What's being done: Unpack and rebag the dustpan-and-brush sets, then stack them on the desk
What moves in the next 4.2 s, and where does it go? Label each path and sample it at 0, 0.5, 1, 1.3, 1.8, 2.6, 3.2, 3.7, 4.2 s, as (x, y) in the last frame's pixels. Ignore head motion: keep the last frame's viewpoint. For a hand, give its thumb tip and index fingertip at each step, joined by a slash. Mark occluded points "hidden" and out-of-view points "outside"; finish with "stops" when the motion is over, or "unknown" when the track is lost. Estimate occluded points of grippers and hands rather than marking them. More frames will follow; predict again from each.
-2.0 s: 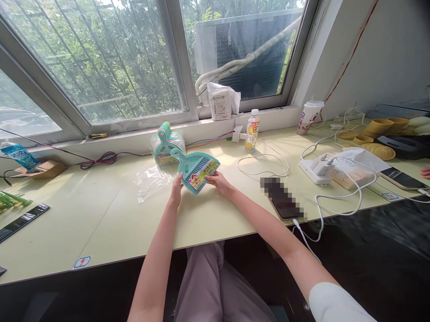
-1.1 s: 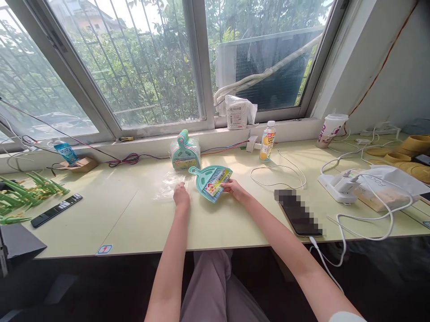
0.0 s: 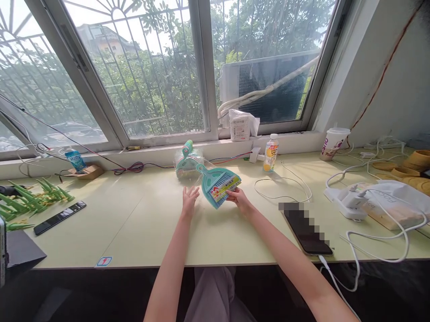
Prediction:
clear plastic bag: (193, 169) (196, 172) (200, 172) (201, 173) (207, 175) (212, 176) (214, 176) (218, 178) (226, 179)
left hand: (200, 192)/(184, 182) (210, 202)/(203, 181) (210, 195)/(213, 189) (212, 196)/(209, 186) (215, 198)/(210, 186) (215, 197)/(210, 185) (212, 191)/(213, 186) (213, 192)/(214, 186) (224, 206)/(226, 193)
right hand: (226, 191)/(225, 188) (225, 191)/(223, 188) (223, 192)/(222, 189) (223, 193)/(222, 189) (229, 185)/(229, 186) (228, 185)/(228, 184) (226, 188)/(228, 187) (226, 188)/(229, 187) (231, 187)/(234, 184)

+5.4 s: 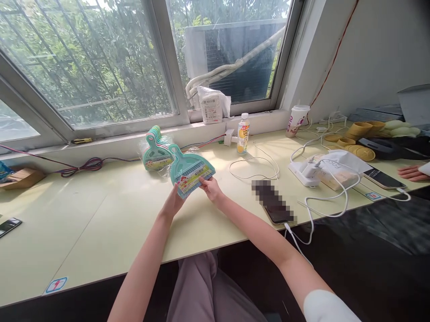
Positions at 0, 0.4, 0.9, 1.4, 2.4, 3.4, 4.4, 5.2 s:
teal dustpan-and-brush set: (190, 172) (184, 176) (192, 170) (191, 171) (186, 181) (194, 174) (192, 177) (217, 160)
clear plastic bag: (189, 170) (184, 174) (192, 168) (190, 170) (186, 181) (194, 174) (192, 177) (217, 160)
left hand: (174, 180)/(186, 175) (162, 179)/(181, 173) (167, 179)/(185, 173) (185, 183)/(187, 177) (177, 187)/(179, 184) (181, 183)/(175, 173) (182, 187)/(177, 179) (166, 190)/(171, 186)
right hand: (197, 177)/(200, 174) (194, 179)/(195, 176) (200, 175)/(203, 172) (199, 177)/(200, 173) (203, 175)/(202, 175) (207, 175)/(209, 171) (203, 183)/(209, 174) (225, 162)/(227, 156)

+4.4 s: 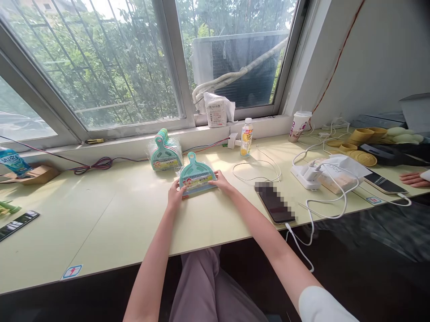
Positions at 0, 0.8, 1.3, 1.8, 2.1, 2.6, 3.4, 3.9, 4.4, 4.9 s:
teal dustpan-and-brush set: (197, 177) (221, 162) stops
clear plastic bag: (197, 177) (221, 162) stops
teal dustpan: (164, 157) (164, 157) (164, 157) (164, 157) (163, 159) (171, 167) (184, 180) (183, 174) (194, 178) (203, 173)
teal hand brush: hidden hidden hidden hidden hidden (170, 164) (183, 176) (181, 171) (191, 177) (201, 171)
colorful label card: (165, 165) (165, 165) (165, 165) (165, 165) (164, 166) (172, 176) (186, 190) (189, 182) (201, 183) (209, 176)
clear plastic bag: hidden (163, 158) (163, 158) (163, 158) (164, 157) (171, 167) (183, 180) (180, 173) (177, 176) (152, 174)
left hand: (188, 186)/(183, 178) (173, 188)/(177, 185) (169, 188)/(173, 183) (169, 186)/(173, 183) (170, 185)/(174, 182) (167, 180)/(158, 176) (177, 180)/(177, 179) (174, 179)/(176, 177) (180, 180)/(186, 184) (147, 189)/(154, 185)
right hand: (208, 183)/(213, 175) (229, 163)/(231, 158) (194, 164)/(192, 158) (174, 172)/(177, 167) (178, 169)/(180, 163) (185, 177)/(184, 173) (195, 192)/(191, 195) (197, 177)/(197, 182) (202, 177)/(206, 173) (211, 174)/(213, 171)

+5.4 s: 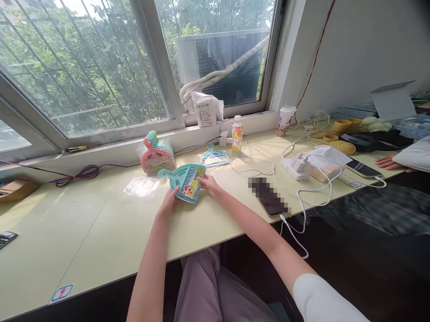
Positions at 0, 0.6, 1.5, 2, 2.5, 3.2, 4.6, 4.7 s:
teal dustpan: (186, 182) (185, 184) (200, 193) (186, 188) (182, 194) stops
teal hand brush: (184, 180) (184, 182) (197, 189) (207, 188) (214, 188) stops
colorful label card: (193, 184) (238, 169) stops
left hand: (180, 185)/(182, 184) (172, 181)/(178, 181) (186, 181)/(192, 180) (174, 185)/(176, 182) (170, 191)/(171, 192) (165, 191)/(165, 189) (164, 191)/(165, 193) (164, 191)/(164, 194)
right hand: (197, 177)/(198, 177) (222, 162)/(214, 165) (200, 173)/(198, 182) unknown

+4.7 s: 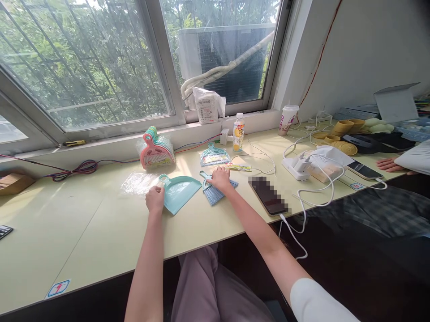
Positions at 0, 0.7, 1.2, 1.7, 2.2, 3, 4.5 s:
teal dustpan: (179, 193) (190, 189) (206, 190) (205, 193) (205, 192) (206, 191) (191, 181)
teal hand brush: (216, 189) (208, 192) (204, 190) (203, 193) (203, 193) (205, 192) (190, 180)
left hand: (163, 189)/(164, 191) (175, 189)/(175, 192) (187, 188)/(189, 192) (182, 191)/(182, 181) (178, 191)/(185, 187) (181, 194)/(190, 188) (191, 187)/(191, 180)
right hand: (208, 180)/(213, 178) (200, 182)/(202, 180) (196, 187)/(199, 185) (193, 190)/(197, 188) (193, 190)/(196, 189) (195, 190)/(197, 188) (199, 170)/(200, 172)

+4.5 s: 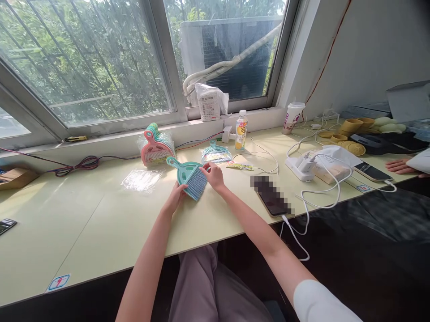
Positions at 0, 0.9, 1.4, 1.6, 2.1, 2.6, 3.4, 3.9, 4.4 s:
teal dustpan: (191, 179) (184, 179) (184, 180) (185, 179) (185, 180) (184, 173) (182, 173) (188, 173) (190, 174)
teal hand brush: (191, 178) (182, 178) (183, 179) (183, 178) (183, 179) (181, 171) (179, 171) (185, 171) (187, 172)
colorful label card: (240, 166) (236, 166) (233, 164) (232, 165) (222, 168) (191, 174) (187, 178) (194, 175) (195, 176)
left hand: (191, 185)/(191, 178) (175, 179)/(176, 178) (177, 180)/(178, 178) (177, 180)/(178, 179) (178, 180)/(179, 178) (180, 179)/(182, 176) (179, 183)/(179, 176) (164, 180)/(166, 177) (158, 191)/(162, 183)
right hand: (200, 169)/(201, 170) (218, 170)/(217, 169) (216, 168)/(214, 170) (213, 171)/(217, 167) (211, 170)/(208, 173) (184, 188)/(179, 185) (192, 176)/(194, 171) (196, 177)/(197, 174) (197, 176)/(198, 173)

